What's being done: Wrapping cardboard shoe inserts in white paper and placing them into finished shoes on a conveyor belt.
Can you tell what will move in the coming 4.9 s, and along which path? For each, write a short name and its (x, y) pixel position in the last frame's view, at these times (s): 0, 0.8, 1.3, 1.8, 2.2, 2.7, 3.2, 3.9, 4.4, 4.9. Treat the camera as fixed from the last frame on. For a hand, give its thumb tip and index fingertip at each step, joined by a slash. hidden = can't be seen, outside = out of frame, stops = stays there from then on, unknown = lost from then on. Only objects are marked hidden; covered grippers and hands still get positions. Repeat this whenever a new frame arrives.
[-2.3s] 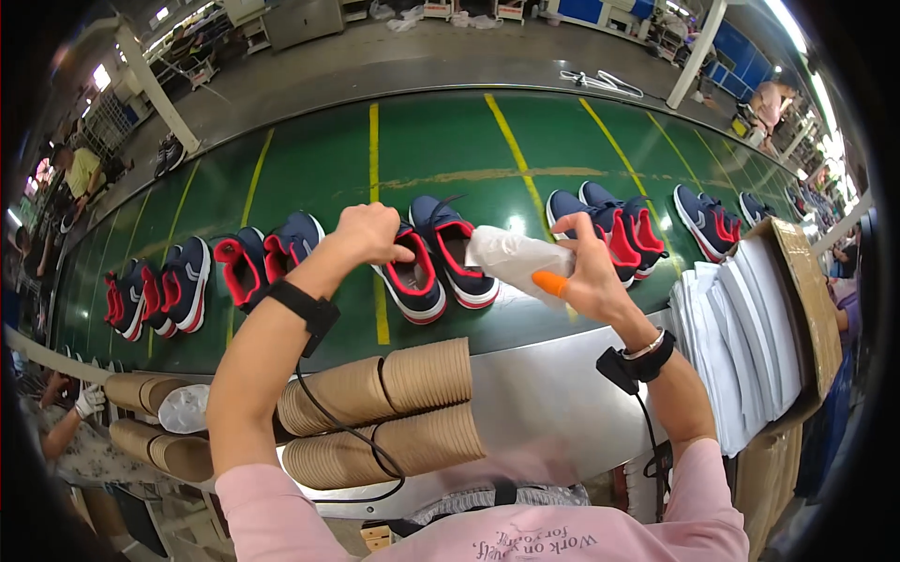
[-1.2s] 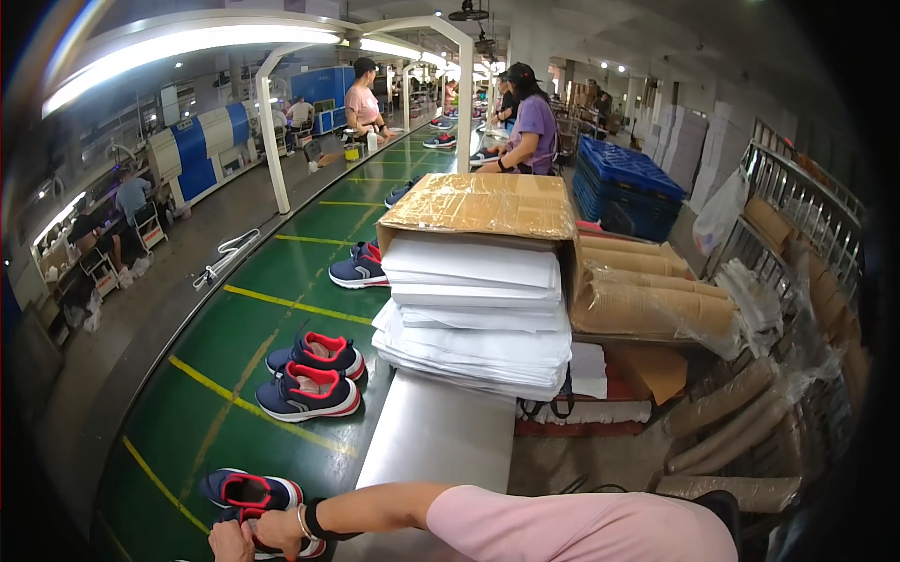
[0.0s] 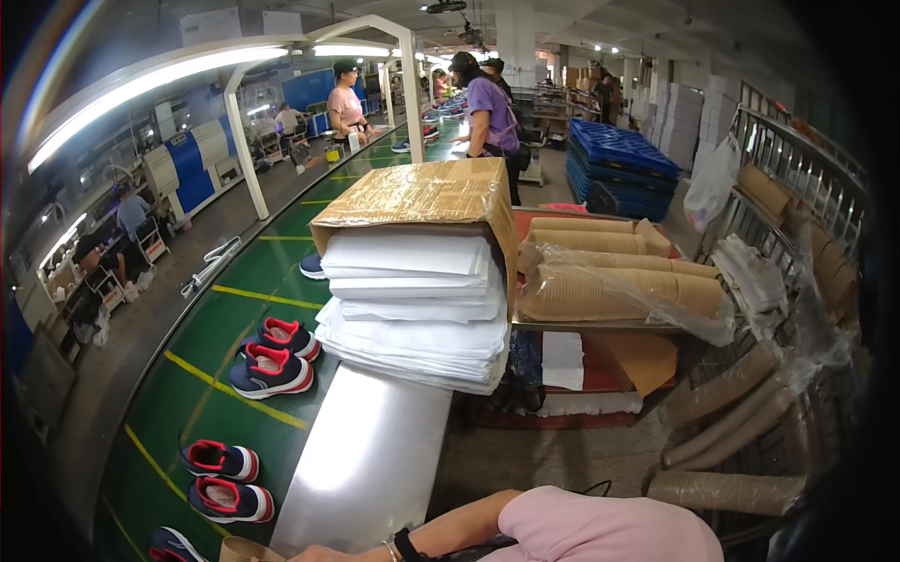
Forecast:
brown cardboard shoe insert: hidden (329, 463) (350, 453) (339, 446) (308, 468) (306, 488) (328, 498) (313, 488) (283, 487) (289, 473)
white paper sheet: hidden (414, 253) (389, 256) (388, 262) (370, 396) (376, 445) (382, 450) (374, 457) (353, 462) (298, 499)
left hand: outside/(269, 554) (341, 468)/(325, 469) (369, 463)/(358, 462) (358, 458)/(337, 444) (319, 474)/(301, 459) (332, 492)/(329, 495) (342, 494)/(337, 497) (342, 494)/(337, 501) (326, 498)/(293, 482) (330, 500)/(294, 473)
right hand: outside (365, 302)/(362, 298) (390, 263)/(386, 252) (362, 284)/(360, 284) (324, 445)/(322, 445) (343, 488)/(337, 493) (339, 485)/(335, 486) (333, 487)/(327, 486) (348, 449)/(346, 452) (298, 501)/(246, 447)

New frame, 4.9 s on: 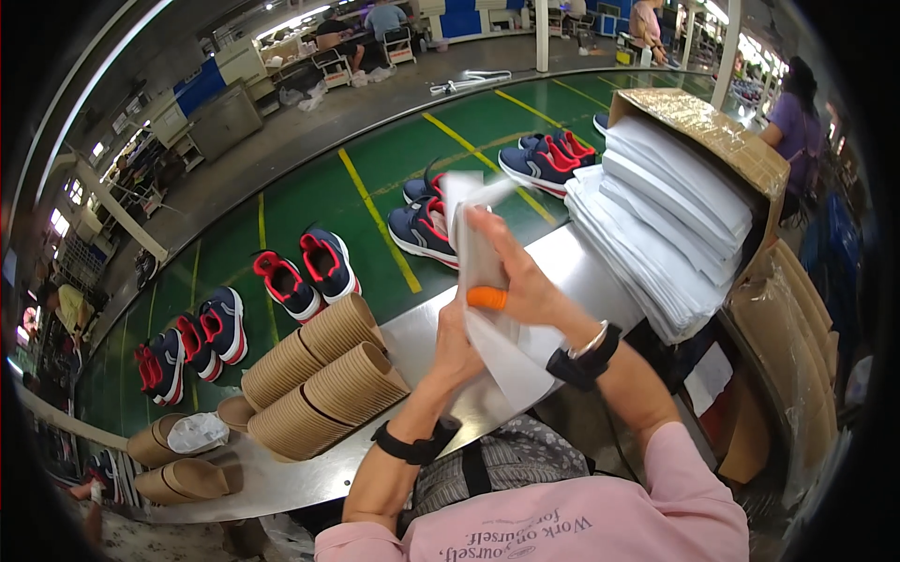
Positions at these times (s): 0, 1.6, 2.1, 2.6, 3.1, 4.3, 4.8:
brown cardboard shoe insert: (482, 267) (509, 152) (467, 191) hidden hidden hidden hidden
white paper sheet: (489, 288) (509, 152) (467, 191) hidden hidden hidden hidden
brown cardboard shoe insert: hidden hidden hidden hidden hidden (385, 353) (483, 306)
navy and red sneaker: (425, 235) (425, 235) (425, 235) (425, 235) (401, 197) (473, 177) (473, 177)
navy and red sneaker: (426, 191) (426, 191) (468, 199) (481, 209) (495, 173) stops
left hand: (491, 317)/(484, 271) (484, 138)/(475, 131) (447, 178)/(439, 172) (459, 164)/(445, 146) (306, 223)/(300, 209) (392, 368)/(358, 331) (501, 316)/(479, 311)
right hand: (470, 296)/(466, 217) (512, 173)/(515, 140) (473, 199)/(472, 173) (471, 195)/(471, 168) (437, 207)/(432, 182) (420, 367)/(415, 362) (626, 164)/(622, 157)

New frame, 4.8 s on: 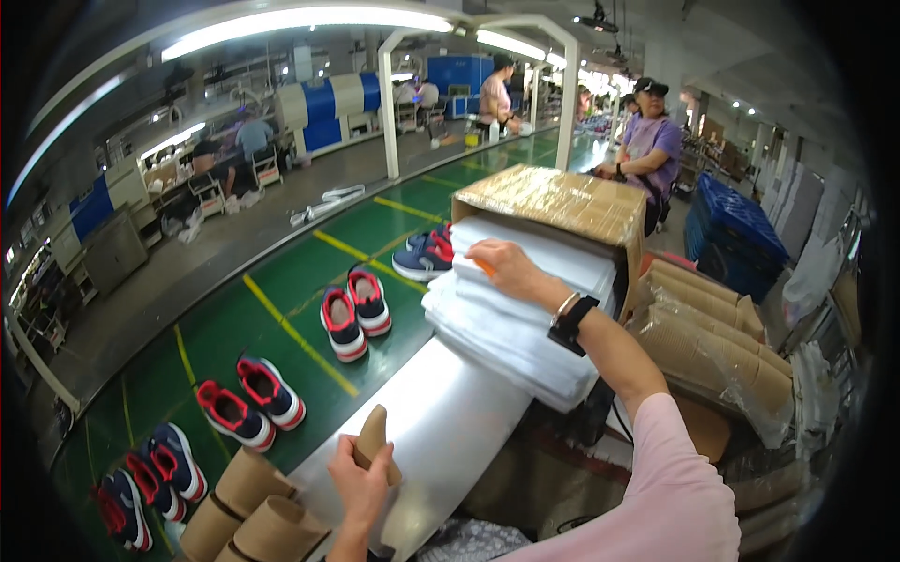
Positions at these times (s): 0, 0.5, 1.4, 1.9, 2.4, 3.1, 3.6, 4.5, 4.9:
brown cardboard shoe insert: (374, 443) (385, 438) (315, 374) (347, 395) (244, 355) (296, 359) hidden hidden hidden
white paper sheet: (534, 260) (517, 273) (315, 403) (347, 395) (244, 355) (296, 359) hidden hidden hidden
brown cardboard shoe insert: hidden hidden hidden hidden hidden hidden hidden (278, 490) (340, 419)
navy and red sneaker: (270, 392) (270, 392) (270, 392) (270, 392) (284, 383) (300, 373) (317, 369) (328, 335) (328, 335)
left hand: (394, 448)/(372, 448) (407, 450)/(389, 442) (384, 398)/(373, 370) (336, 373)/(336, 362) (238, 348)/(254, 332) (288, 349)/(274, 344) (321, 343)/(317, 335) (315, 497)/(287, 450) (357, 430)/(339, 392)
right hand: (478, 268)/(473, 263) (477, 255)/(473, 255) (328, 361)/(362, 282) (328, 362)/(323, 321) (286, 388)/(274, 326) (318, 363)/(318, 330) (333, 345)/(326, 323) (297, 464)/(303, 468) (361, 366)/(359, 375)

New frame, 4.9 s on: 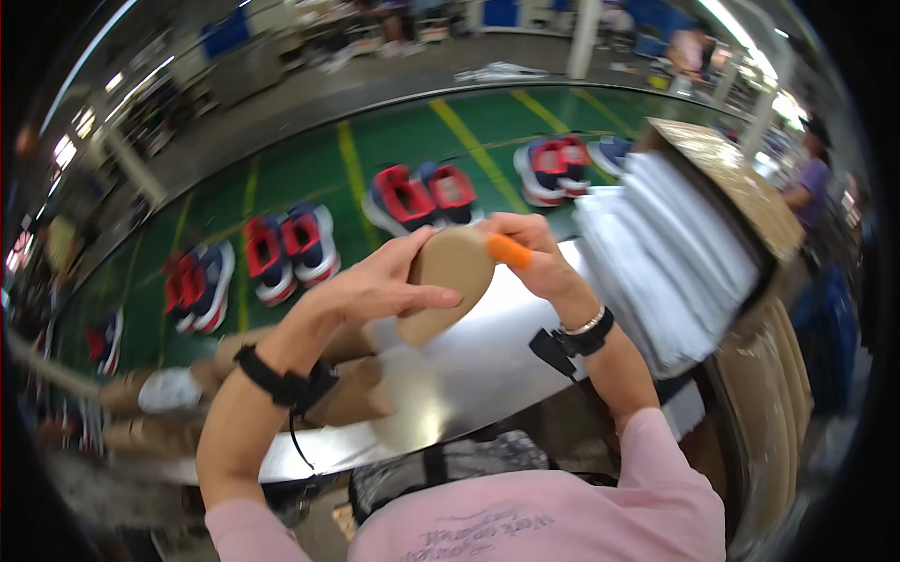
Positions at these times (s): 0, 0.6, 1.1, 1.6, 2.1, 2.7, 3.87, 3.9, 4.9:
brown cardboard shoe insert: (447, 281) (534, 308) (523, 270) (597, 230) (562, 223) (457, 183) stops
white paper sheet: hidden (694, 217) (525, 281) (584, 225) (562, 223) (457, 183) stops
navy and red sneaker: (402, 202) (402, 202) (402, 202) (402, 202) (402, 202) (421, 204) (452, 184) stops
left hand: (457, 301)/(453, 252) (523, 318)/(517, 299) (530, 291)/(521, 250) (543, 206)/(548, 194) (534, 217)/(530, 196) (404, 189)/(398, 188) (378, 186)/(383, 169) (357, 212)/(362, 194) (524, 243)/(526, 223)
right hand: (494, 233)/(486, 242) (689, 193)/(686, 186) (518, 244)/(521, 179) (581, 226)/(656, 173) (523, 149)/(543, 123) (480, 210)/(489, 176) (398, 242)/(401, 234) (387, 261)/(389, 255) (629, 169)/(624, 159)

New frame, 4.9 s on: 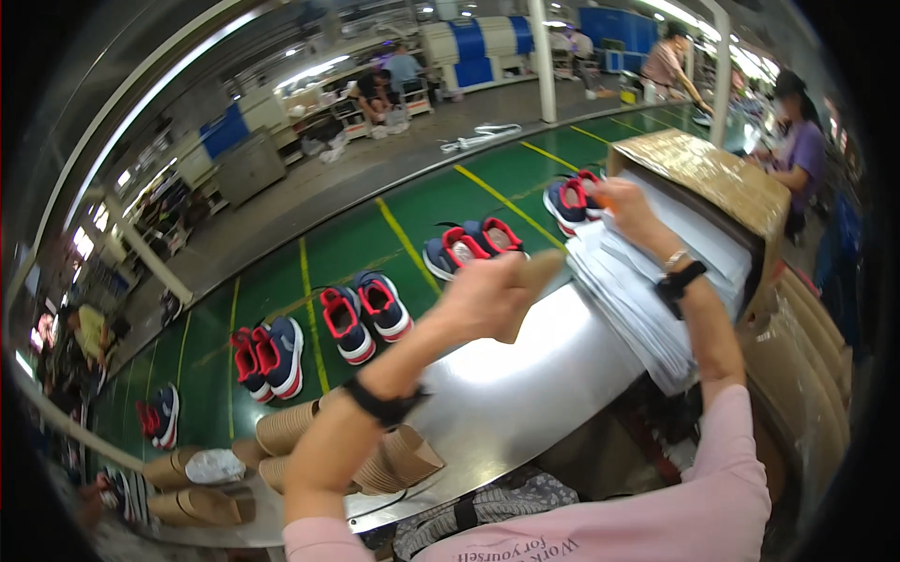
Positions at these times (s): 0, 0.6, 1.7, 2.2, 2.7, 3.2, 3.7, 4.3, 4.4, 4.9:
brown cardboard shoe insert: (526, 291) (522, 300) (464, 339) (449, 363) (424, 363) (393, 362) (436, 377) (445, 262) (442, 265) (434, 265)
white paper sheet: (675, 232) (645, 245) (489, 320) (470, 337) (478, 384) (499, 343) (433, 384) (430, 273) (418, 286) (436, 251)
white paper sheet: hidden hidden hidden hidden (515, 395) (456, 426) (456, 426) (476, 431) (494, 452) (471, 421)
left hand: (521, 298)/(520, 280) (531, 306)/(514, 283) (462, 338)/(458, 320) (423, 329)/(455, 346) (459, 364)/(457, 370) (424, 364)/(407, 369) (467, 369)/(452, 354) (519, 439)/(509, 401) (500, 385)/(504, 362) (422, 264)/(421, 257)
right hand: (607, 205)/(600, 197) (592, 230)/(588, 233) (479, 317)/(479, 292) (494, 310)/(491, 304) (471, 384)/(471, 365) (532, 332)/(509, 331) (482, 363)/(469, 336) (433, 286)/(483, 198) (428, 295)/(493, 210) (435, 267)/(470, 229)

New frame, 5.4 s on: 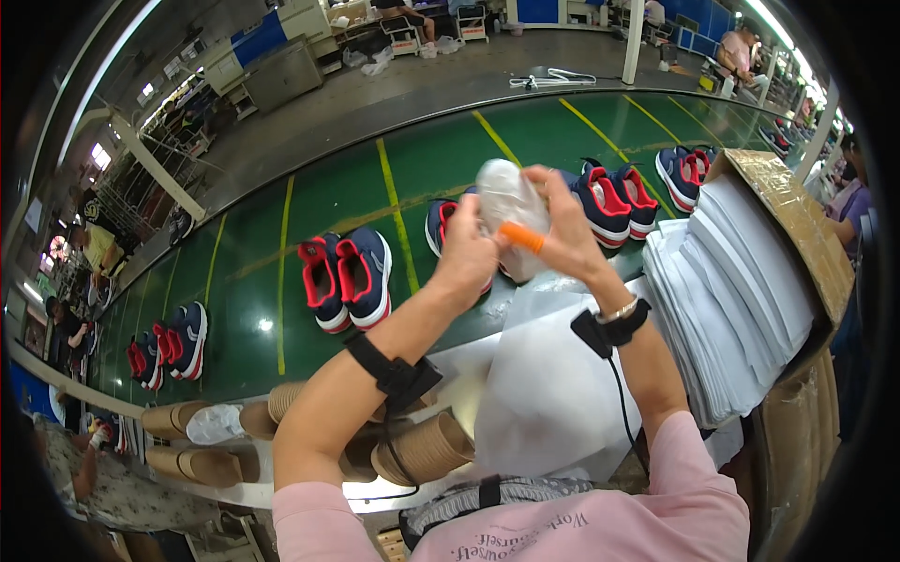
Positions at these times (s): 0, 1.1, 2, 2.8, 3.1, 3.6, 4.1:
white paper sheet: (548, 393) (548, 393) (548, 393) (548, 393) (548, 393) (508, 392) (550, 321)
brown cardboard shoe insert: hidden hidden (433, 406) (472, 383) (475, 383) (477, 374) (579, 286)
navy and red sneaker: (446, 232) (482, 258) hidden hidden hidden hidden hidden
left hand: (514, 236)/(509, 206) (495, 234)/(496, 218) (326, 477)/(310, 425) (470, 437)/(429, 369) (490, 405)/(465, 377) (499, 387)/(492, 367) (600, 379)/(605, 352)
right hand: (512, 219)/(533, 175) (502, 285)/(500, 260) (454, 434)/(449, 422) (506, 411)/(502, 407) (531, 412)/(528, 402) (503, 380)/(498, 358) (564, 302)/(642, 245)

